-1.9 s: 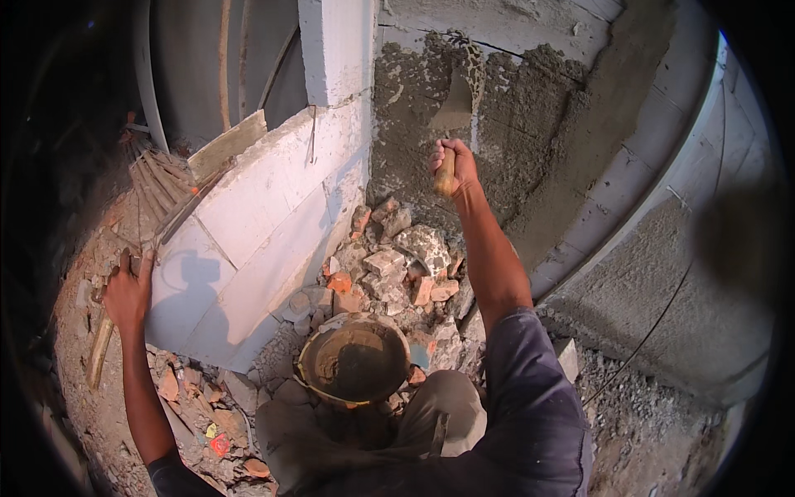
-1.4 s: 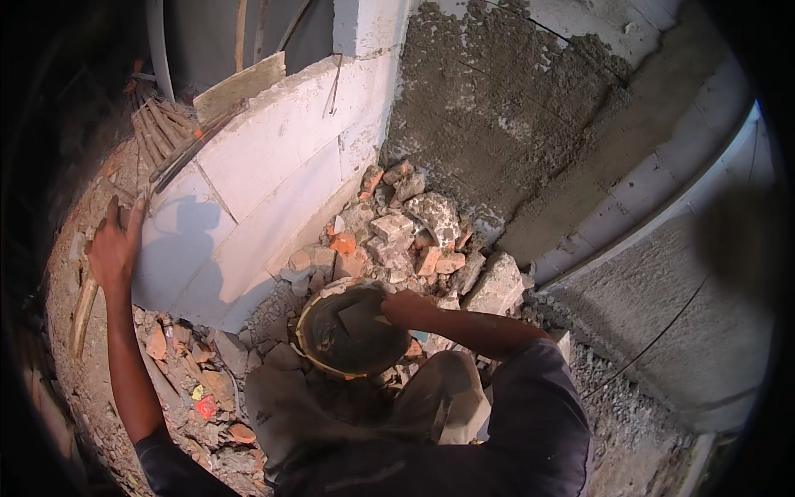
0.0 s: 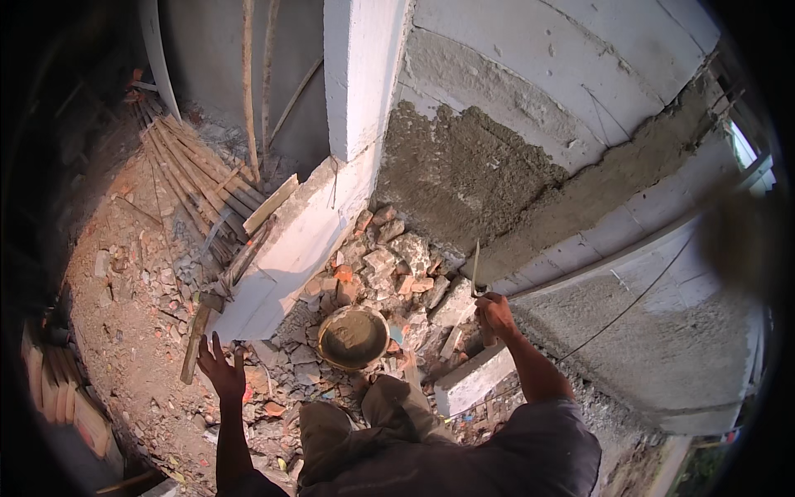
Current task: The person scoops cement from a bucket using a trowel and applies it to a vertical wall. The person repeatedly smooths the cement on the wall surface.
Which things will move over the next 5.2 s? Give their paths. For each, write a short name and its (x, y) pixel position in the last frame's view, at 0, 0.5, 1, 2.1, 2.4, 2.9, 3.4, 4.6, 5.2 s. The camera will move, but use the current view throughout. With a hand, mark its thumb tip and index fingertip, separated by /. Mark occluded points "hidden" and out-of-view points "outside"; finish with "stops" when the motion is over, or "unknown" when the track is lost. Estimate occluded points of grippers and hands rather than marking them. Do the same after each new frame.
metal trowel with wooden handle: (476, 281) (421, 338) (412, 328) (430, 361) (386, 383) (372, 403) (422, 366) (406, 364) (435, 369)
round yellow-rimmed cement bucket: (353, 338) (353, 338) (353, 338) (350, 343) (344, 378) (354, 415) (379, 392) (398, 375) (387, 376)
left hand: (239, 350)/(214, 335) (307, 437)/(300, 439) (308, 418)/(306, 427) (333, 363)/(333, 366) (320, 399)/(319, 402) (324, 441)/(322, 443) (348, 430)/(344, 429) (365, 413)/(362, 413) (358, 417)/(357, 423)
right hand: (478, 299)/(476, 304) (433, 362)/(440, 355) (420, 351)/(427, 345) (432, 386)/(440, 383) (417, 401)/(424, 392) (399, 414)/(398, 407) (462, 371)/(453, 360) (427, 365)/(428, 361) (486, 367)/(473, 355)

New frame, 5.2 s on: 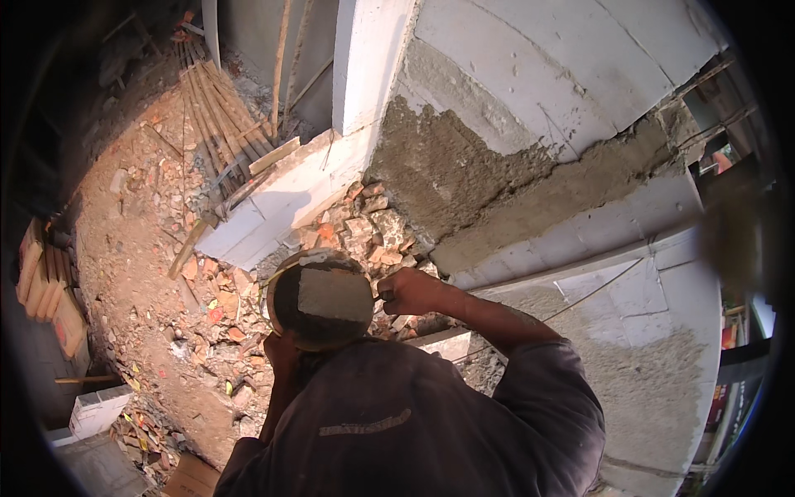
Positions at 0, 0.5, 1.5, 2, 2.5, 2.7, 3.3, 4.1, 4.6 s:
metal trowel with wooden handle: (350, 296) (521, 152) (366, 265) (417, 250) (367, 284) (363, 269) (365, 291) (364, 286) (360, 305)
round yellow-rimmed cement bucket: (320, 299) (319, 300) (331, 293) (333, 294) (330, 287) (334, 288) (328, 295) (327, 294) (335, 298)
left hand: (292, 332)/(291, 338) (290, 331)/(289, 336) (296, 316)/(293, 320) (296, 317)/(291, 320) (299, 313)/(294, 316) (300, 313)/(297, 316) (297, 326)/(294, 326) (296, 323)/(293, 327) (303, 325)/(299, 328)
right hand: (390, 308)/(384, 297) (529, 177)/(526, 184) (411, 277)/(405, 267) (422, 272)/(416, 276) (388, 301)/(388, 287) (380, 295)/(381, 292) (392, 305)/(389, 294) (389, 298)/(390, 292) (384, 317)/(386, 309)

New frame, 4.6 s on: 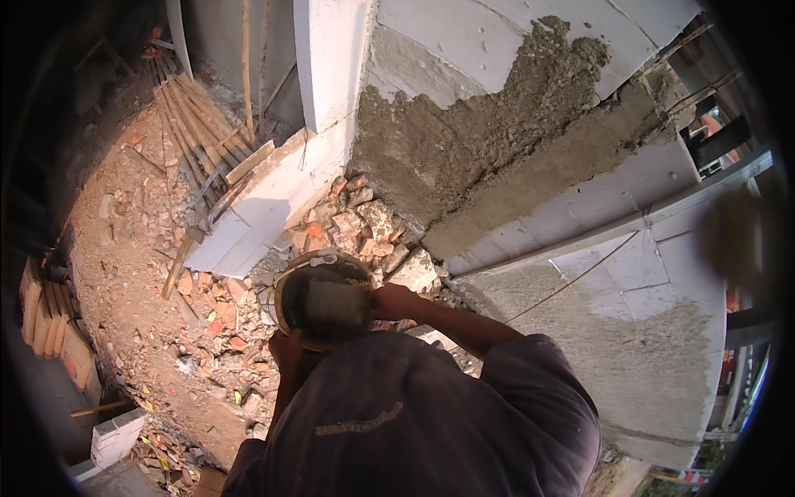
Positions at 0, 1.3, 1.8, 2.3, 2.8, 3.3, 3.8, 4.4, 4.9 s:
metal trowel with wooden handle: (349, 304) (342, 303) (413, 256) (413, 202) (347, 310) (398, 225) (365, 233) (344, 311) (428, 200)
round yellow-rimmed cement bucket: (324, 299) (324, 308) (314, 306) (315, 299) (324, 305) (308, 311) (313, 302) (313, 307) (302, 319)
left hand: (295, 331)/(292, 334) (296, 336)/(293, 338) (290, 338)/(288, 341) (288, 333)/(285, 336) (293, 337)/(292, 338) (286, 344)/(284, 352) (287, 336)/(284, 340) (288, 341)/(288, 347) (278, 357)/(277, 367)
right hand: (374, 313)/(376, 305) (359, 315)/(359, 312) (443, 265)/(443, 268) (454, 224)/(454, 217) (365, 318)/(362, 313) (432, 227)/(430, 234) (405, 242)/(404, 235) (368, 316)/(363, 307) (444, 207)/(445, 215)

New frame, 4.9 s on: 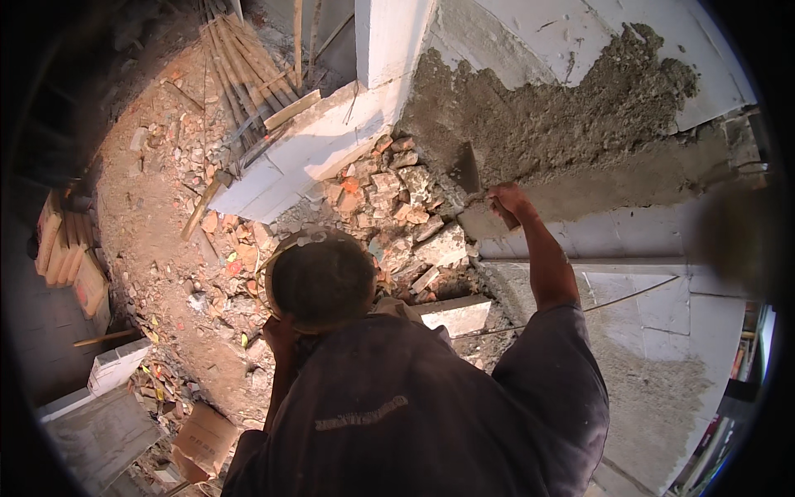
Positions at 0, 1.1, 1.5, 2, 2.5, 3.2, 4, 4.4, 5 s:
metal trowel with wooden handle: (472, 180) (357, 271) (457, 116) (354, 237) (336, 262) (347, 227) (316, 267) (370, 64) (347, 237)
round yellow-rimmed cement bucket: (320, 281) (325, 263) (297, 270) (304, 253) (311, 249) (294, 256) (288, 260) (281, 269) (307, 247)
left hand: (290, 316)/(287, 325) (290, 287)/(290, 288) (265, 295)/(264, 302) (266, 276)/(267, 280) (273, 268)/(272, 271) (260, 278)/(255, 284) (253, 283)/(255, 284) (250, 290)/(246, 295) (270, 268)/(265, 273)
right hand: (488, 191)/(487, 200) (386, 286)/(384, 275) (486, 143)/(484, 148) (381, 247)/(382, 240) (359, 278)/(359, 264) (372, 251)/(371, 251) (339, 282)/(341, 273) (397, 101)/(396, 103) (364, 253)/(367, 248)

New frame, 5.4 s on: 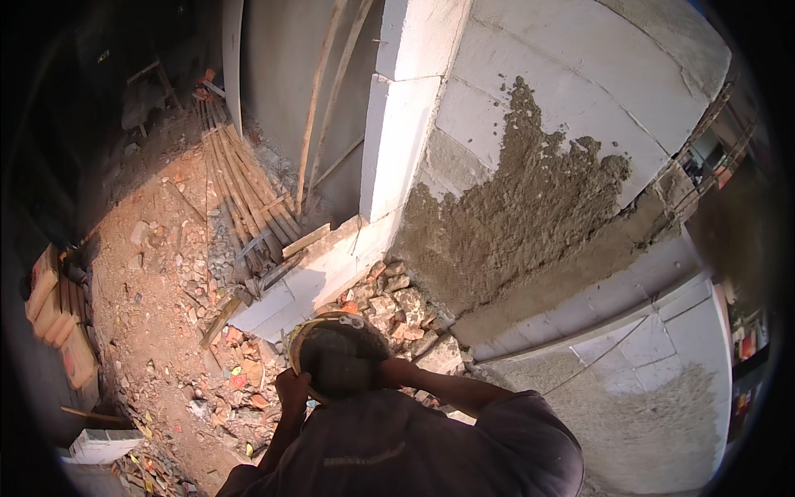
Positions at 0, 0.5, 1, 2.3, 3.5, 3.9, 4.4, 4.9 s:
metal trowel with wooden handle: (356, 374) (452, 135) (358, 363) (358, 301) (324, 367) (307, 364) (440, 178) (343, 331)
round yellow-rimmed cement bucket: (339, 358) (319, 364) (325, 366) (301, 379) (312, 357) (282, 373) (267, 391) (317, 353)
left hand: (306, 376)/(303, 379) (286, 387)/(285, 394) (293, 383)/(289, 389) (270, 403)/(269, 412) (285, 373)/(282, 373) (255, 395)/(254, 402) (244, 412)/(245, 418) (295, 370)/(292, 374)
right hand: (377, 385)/(380, 377) (438, 189)/(435, 189) (379, 364)/(380, 362) (368, 310)/(369, 318) (339, 387)/(343, 379) (338, 371)/(339, 366) (442, 197)/(445, 200) (364, 347)/(368, 345)

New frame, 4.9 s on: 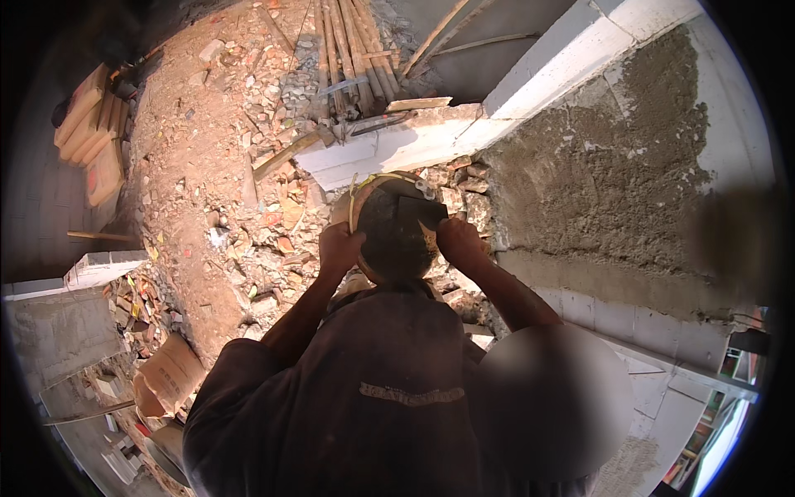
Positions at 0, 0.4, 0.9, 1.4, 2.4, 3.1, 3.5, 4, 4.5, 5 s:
metal trowel with wooden handle: (425, 214) (434, 254) (405, 249) (435, 239) (430, 238) (462, 226) (532, 147) (428, 247) stops
round yellow-rimmed cement bucket: (391, 227) (405, 240) (396, 239) (346, 249) (437, 241) (371, 239) (353, 250) (418, 243) (434, 234) (397, 229)
left hand: (360, 236)/(352, 239) (385, 248)/(375, 247) (359, 245)/(353, 247) (313, 265)/(310, 273) (403, 241)/(396, 239) (332, 248)/(325, 252) (320, 260)/(312, 263) (389, 248)/(377, 247) (420, 244)/(409, 240) (357, 232)/(352, 236)
right hand: (439, 241)/(442, 240) (451, 267)/(451, 267) (419, 279)/(426, 266) (475, 258)/(471, 247) (436, 260)/(436, 259) (501, 249)/(498, 239) (535, 165)/(528, 167) (436, 266)/(437, 266) (441, 267)/(444, 263) (445, 272)/(442, 262)

